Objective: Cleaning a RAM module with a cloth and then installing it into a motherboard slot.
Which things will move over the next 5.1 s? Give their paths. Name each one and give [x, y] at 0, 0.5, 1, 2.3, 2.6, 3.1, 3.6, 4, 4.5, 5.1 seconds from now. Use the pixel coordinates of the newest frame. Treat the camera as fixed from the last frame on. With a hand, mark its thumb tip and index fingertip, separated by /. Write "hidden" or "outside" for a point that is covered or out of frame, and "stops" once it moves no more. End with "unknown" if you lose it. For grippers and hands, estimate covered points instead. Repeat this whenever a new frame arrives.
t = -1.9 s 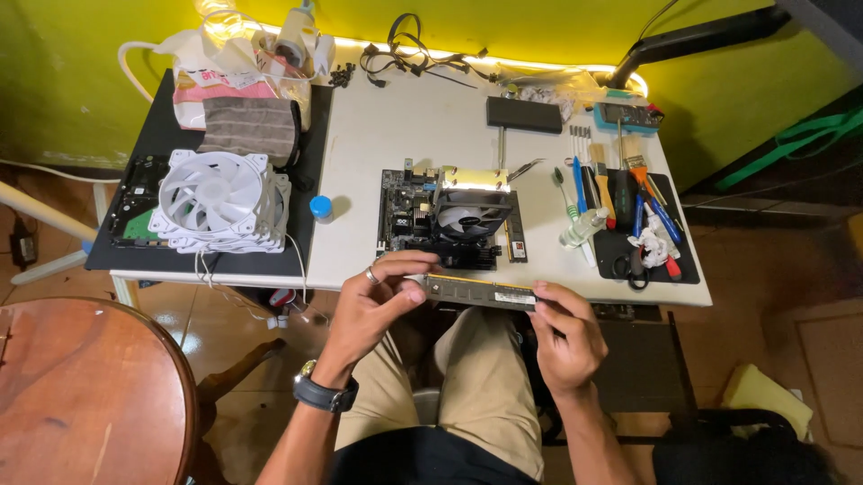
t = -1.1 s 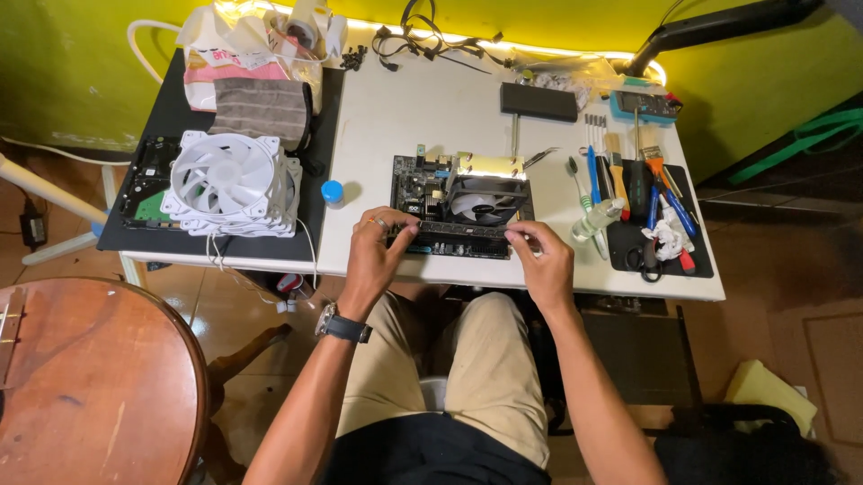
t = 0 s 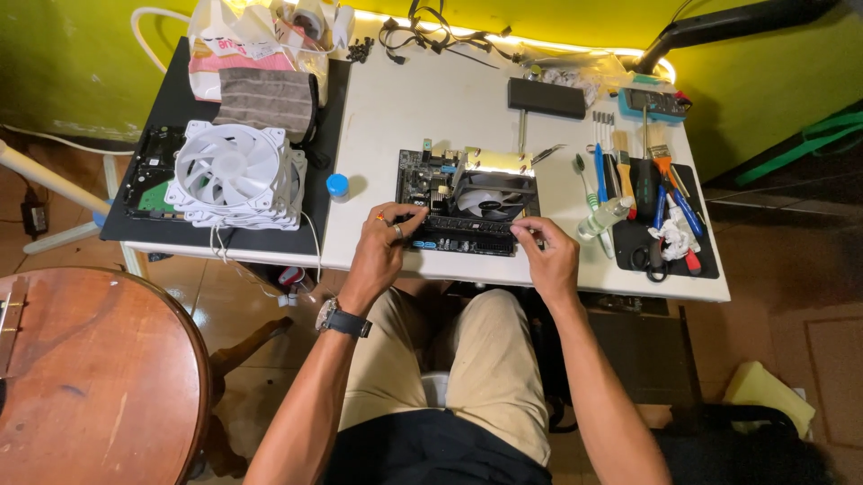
left hand: [399, 234]/[428, 214] [398, 237]/[428, 214] [406, 239]/[427, 215] [410, 237]/[429, 219] [411, 238]/[429, 221] [412, 235]/[426, 218] [423, 226]/[426, 217] [433, 216]/[406, 195] [430, 211]/[412, 222] [434, 219]/[418, 230]

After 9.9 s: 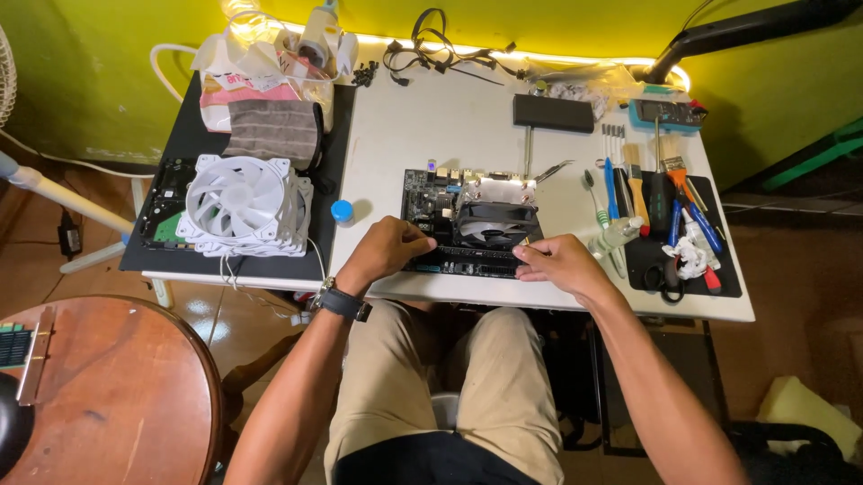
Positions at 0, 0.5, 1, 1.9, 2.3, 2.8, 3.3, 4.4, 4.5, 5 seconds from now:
left hand: [428, 245]/[427, 246] [432, 246]/[428, 244] [434, 243]/[429, 243] [433, 245]/[428, 244] [425, 242]/[425, 244] [420, 245]/[427, 237] [433, 244]/[411, 229] [448, 246]/[420, 219] stops

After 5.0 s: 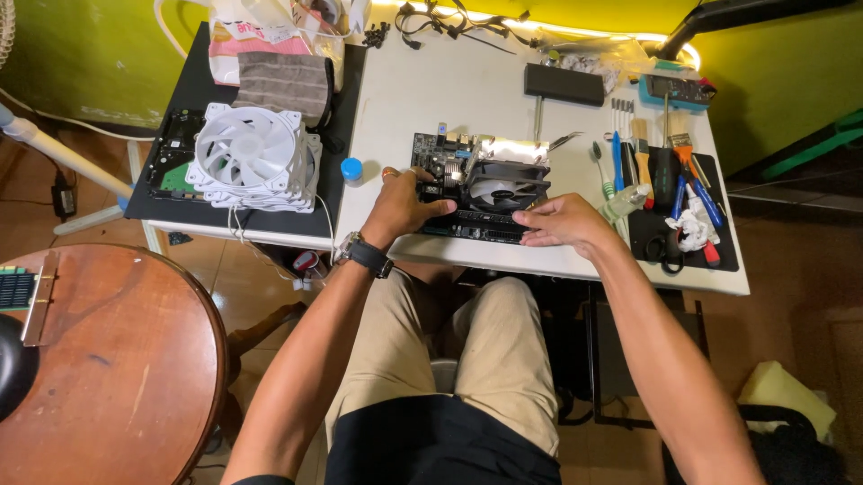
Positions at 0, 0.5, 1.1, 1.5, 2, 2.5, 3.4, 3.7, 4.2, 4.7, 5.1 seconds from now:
black RAM module: [484, 217] [486, 214] [483, 214] [484, 213] [483, 216] [482, 219] [484, 220] [486, 219] [521, 226] [586, 226] [571, 208]
left hand: [455, 207]/[430, 181] [458, 204]/[438, 201] [441, 212]/[442, 205] [440, 209]/[441, 202] [442, 214]/[442, 205] [440, 216]/[441, 208] [447, 213]/[440, 204] [438, 218]/[440, 210] [462, 203]/[457, 193] [457, 207]/[456, 203] [419, 197]/[421, 195]
right hand: [514, 216]/[524, 217] [514, 216]/[522, 216] [523, 224]/[523, 214] [529, 222]/[526, 213] [528, 221]/[527, 213] [526, 228]/[523, 218] [526, 221]/[527, 216] [545, 221]/[540, 214] [565, 247]/[564, 240] [602, 264]/[607, 259] [579, 242]/[588, 241]

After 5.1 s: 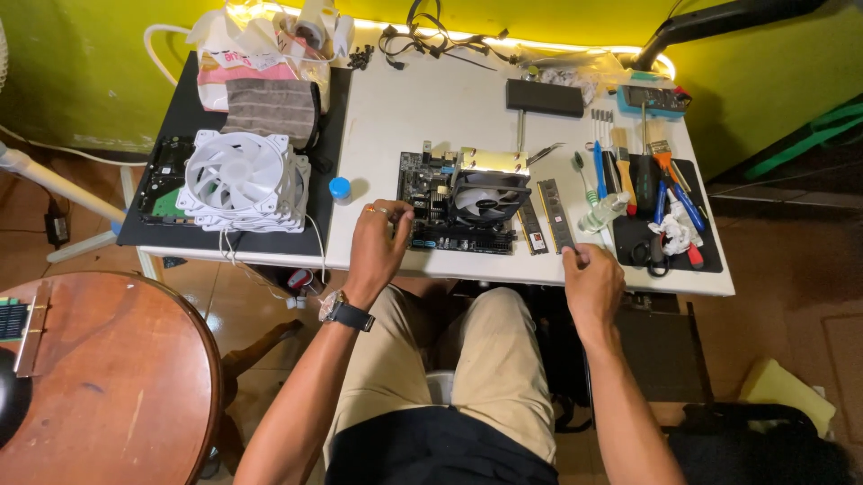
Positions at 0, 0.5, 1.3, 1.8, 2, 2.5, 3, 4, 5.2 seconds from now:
RAM module with white label: [531, 225] [531, 219] [475, 239] [452, 228] [452, 227] [457, 228] [459, 228] [463, 225] [467, 226]
left hand: [408, 214]/[409, 212] [404, 211]/[407, 210] [395, 219]/[400, 211] [401, 237]/[416, 225] [402, 239]/[417, 224] [404, 241]/[420, 227] [423, 222]/[426, 219] stops
right hand: [567, 251]/[576, 250] [533, 242]/[550, 236] [514, 249]/[520, 241] [499, 237]/[501, 228] [497, 235]/[499, 227] [501, 233]/[499, 225] [502, 232]/[498, 227] [505, 230]/[503, 226] [514, 230]/[512, 224]

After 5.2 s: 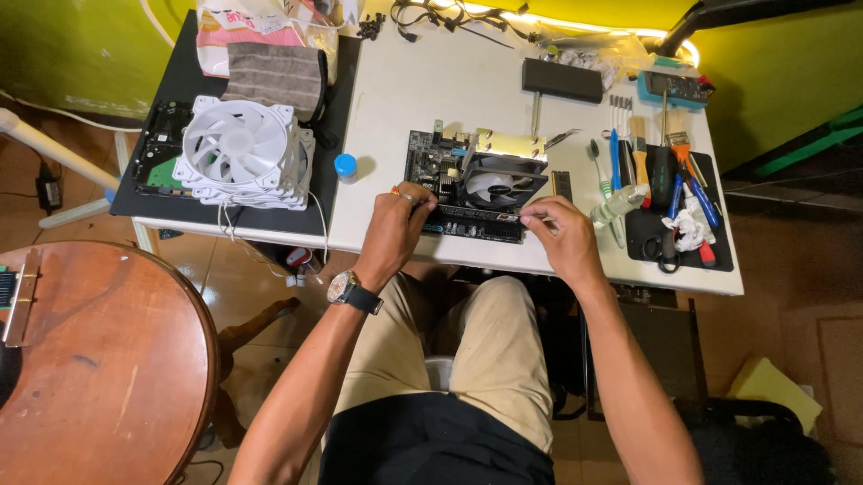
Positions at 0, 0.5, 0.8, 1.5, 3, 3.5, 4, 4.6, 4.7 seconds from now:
left hand: [435, 205]/[436, 203] [439, 202]/[411, 177] [440, 201]/[425, 203] [438, 204]/[426, 206] [440, 202]/[428, 206] [457, 202]/[433, 205] [456, 204]/[432, 208] [440, 199]/[426, 209] [440, 199]/[426, 209]

